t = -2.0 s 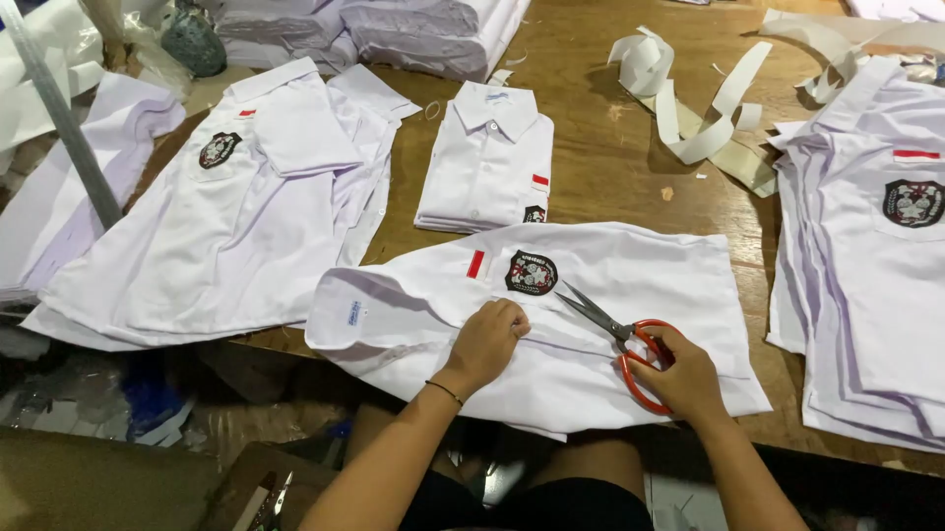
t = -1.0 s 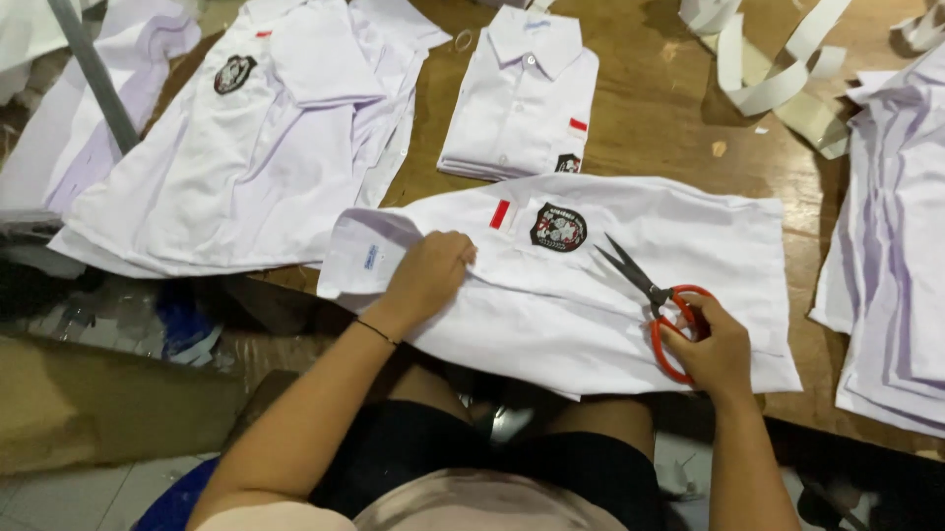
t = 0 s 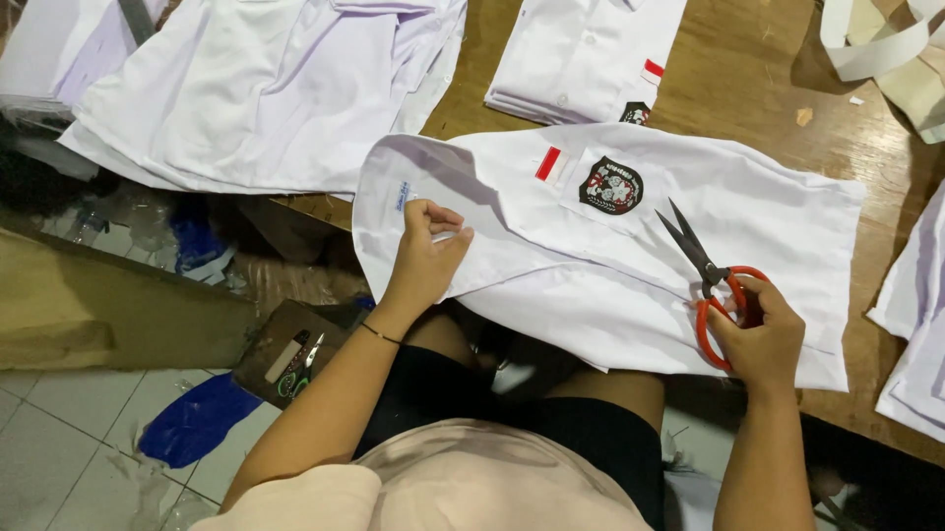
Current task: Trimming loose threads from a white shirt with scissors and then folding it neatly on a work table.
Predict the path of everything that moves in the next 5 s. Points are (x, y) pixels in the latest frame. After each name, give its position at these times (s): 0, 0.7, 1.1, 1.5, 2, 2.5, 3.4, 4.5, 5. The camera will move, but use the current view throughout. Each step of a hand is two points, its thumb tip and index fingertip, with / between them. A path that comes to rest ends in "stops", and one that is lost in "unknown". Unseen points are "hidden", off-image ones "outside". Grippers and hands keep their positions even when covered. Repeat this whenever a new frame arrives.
red-handled scissors: (713, 279) (717, 276) (717, 277) (713, 276) (712, 277) (707, 278) (698, 278) (868, 204) (738, 128)
left hand: (467, 231)/(443, 219) (452, 187)/(454, 181) (441, 189)/(445, 180) (440, 179)/(413, 168) (533, 153)/(541, 136) (530, 169)/(526, 168) (529, 124)/(506, 63) (630, 258)/(639, 237) (624, 250)/(639, 237)
right hand: (709, 307)/(727, 286) (708, 306)/(733, 283) (713, 306)/(732, 281) (711, 309)/(737, 278) (708, 312)/(734, 280) (710, 312)/(735, 282) (705, 311)/(737, 285) (865, 235)/(903, 226) (769, 142)/(779, 140)

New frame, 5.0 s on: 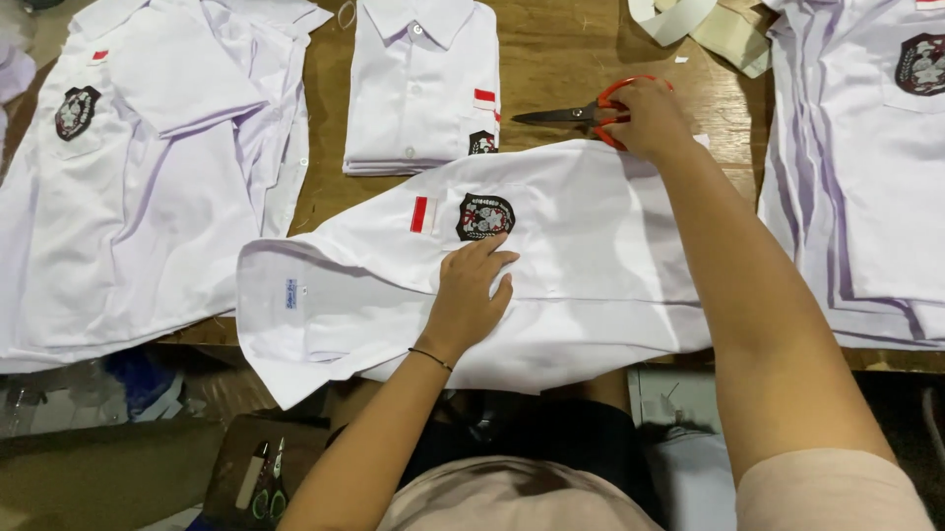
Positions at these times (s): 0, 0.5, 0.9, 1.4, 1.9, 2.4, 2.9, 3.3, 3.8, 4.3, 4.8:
white shirt with crest badge: (495, 273) (493, 272) (489, 276) (486, 284) (490, 281) (503, 284) (497, 281) (503, 290) (463, 309) (454, 304) (455, 304)
left hand: (506, 278)/(517, 260) (503, 278)/(516, 267) (492, 284)/(506, 277) (324, 433)/(309, 361) (270, 352)/(278, 343) (269, 293)/(239, 324) (309, 286)/(287, 297) (306, 289)/(294, 305) (335, 323)/(320, 269) (313, 327)/(315, 306) (302, 312)/(311, 302)
right hand: (614, 124)/(623, 120) (595, 137)/(583, 113) (662, 300)/(663, 266) (699, 296)/(708, 264) (676, 279)/(743, 208) (779, 284)/(793, 242) (783, 282)/(793, 262) (761, 309)/(739, 309) (464, 295)/(452, 277) (330, 275)/(339, 267) (359, 286)/(364, 280)

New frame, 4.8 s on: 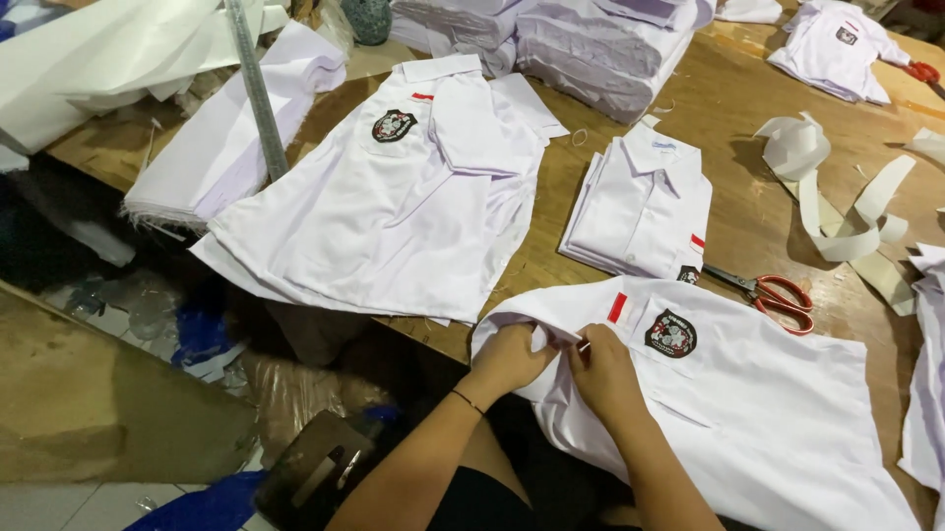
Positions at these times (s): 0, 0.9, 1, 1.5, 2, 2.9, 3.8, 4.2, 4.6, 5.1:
white shirt with crest badge: (676, 398) (685, 390) (686, 391) (690, 393) (694, 390) (698, 393) (707, 391) stops
left hand: (556, 351)/(539, 344) (555, 352)/(535, 354) (555, 352)/(535, 354) (556, 356)/(539, 362) (566, 351)/(547, 360) (563, 345)/(551, 328) (573, 344)/(580, 326) (574, 336)/(570, 327) (568, 341)/(573, 334) (565, 333)/(580, 331)
right hand: (574, 347)/(579, 344) (568, 355)/(571, 356) (568, 356)/(573, 355) (570, 351)/(573, 358) (573, 348)/(573, 350) (571, 351)/(572, 352) (587, 345)/(583, 348) (582, 345)/(588, 332) (582, 339)/(582, 341) (593, 329)/(596, 336)

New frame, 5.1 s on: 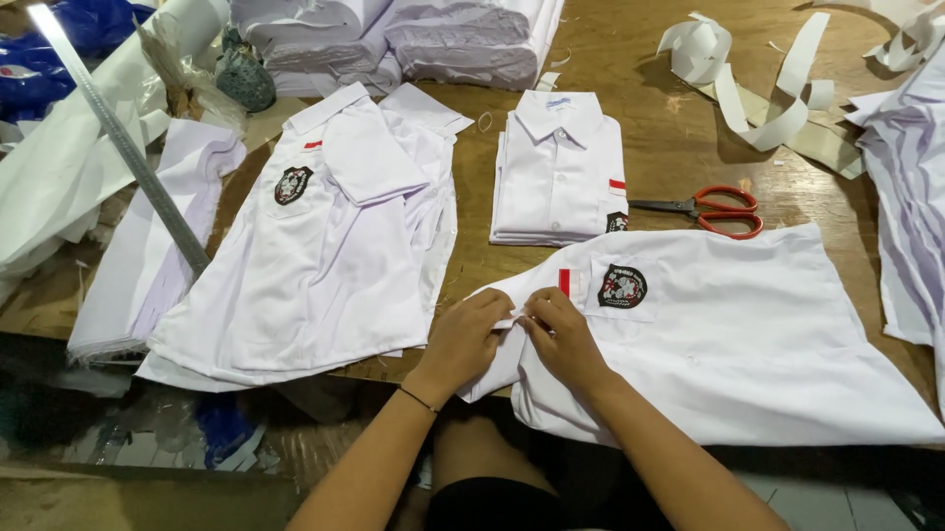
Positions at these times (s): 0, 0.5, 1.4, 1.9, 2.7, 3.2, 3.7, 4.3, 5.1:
left hand: (496, 329)/(509, 323) (491, 330)/(508, 325) (475, 340)/(494, 336) (467, 355)/(483, 358) (554, 359)/(556, 333) (561, 371)/(559, 363) (562, 360)/(566, 359) (561, 355)/(568, 359) (557, 352)/(567, 361)
right hand: (521, 315)/(527, 321) (526, 326)/(524, 329) (536, 345)/(538, 336) (550, 354)/(550, 344) (575, 351)/(574, 343) (578, 363)/(569, 347) (569, 350)/(572, 347) (572, 346)/(569, 341) (577, 355)/(574, 345)

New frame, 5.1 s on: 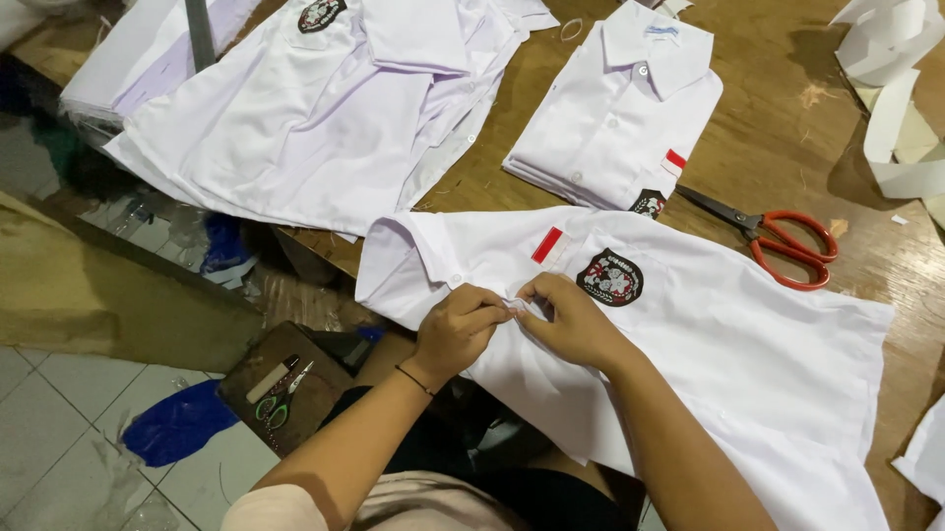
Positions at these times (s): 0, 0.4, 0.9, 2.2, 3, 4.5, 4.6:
left hand: (500, 306)/(505, 319) (503, 308)/(506, 320) (507, 306)/(509, 316) (522, 307)/(510, 318) (545, 329)/(554, 323) (564, 370)/(575, 361) (572, 360)/(579, 352)
right hand: (518, 317)/(522, 306) (522, 321)/(530, 311) (517, 318)/(524, 306) (537, 308)/(536, 306) (599, 379)/(599, 367) (585, 355)/(586, 354) (586, 348)/(588, 356)

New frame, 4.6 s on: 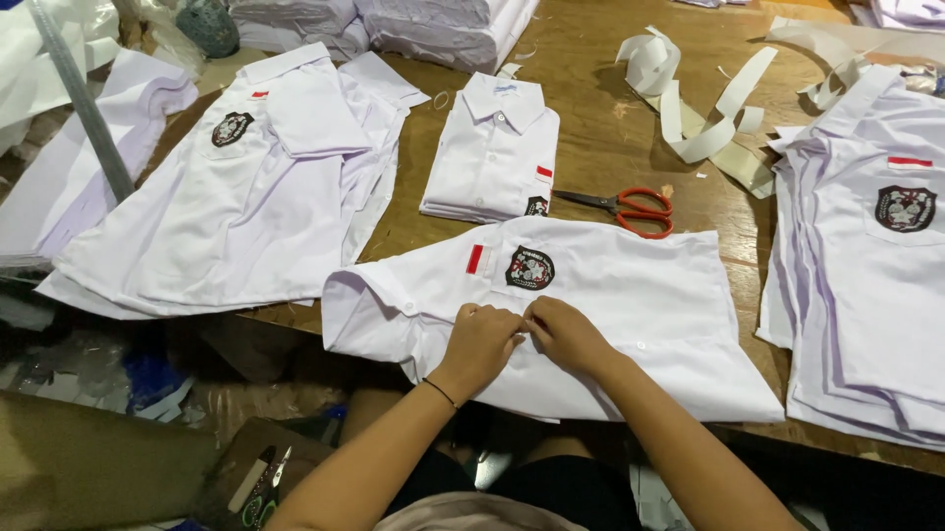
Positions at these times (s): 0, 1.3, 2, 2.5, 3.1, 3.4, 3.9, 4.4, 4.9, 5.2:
left hand: (518, 336)/(522, 328) (515, 332)/(515, 336) (524, 333)/(518, 310) (519, 336)/(518, 314) (517, 335)/(516, 312) (516, 331)/(513, 316) (509, 324)/(513, 330) stops

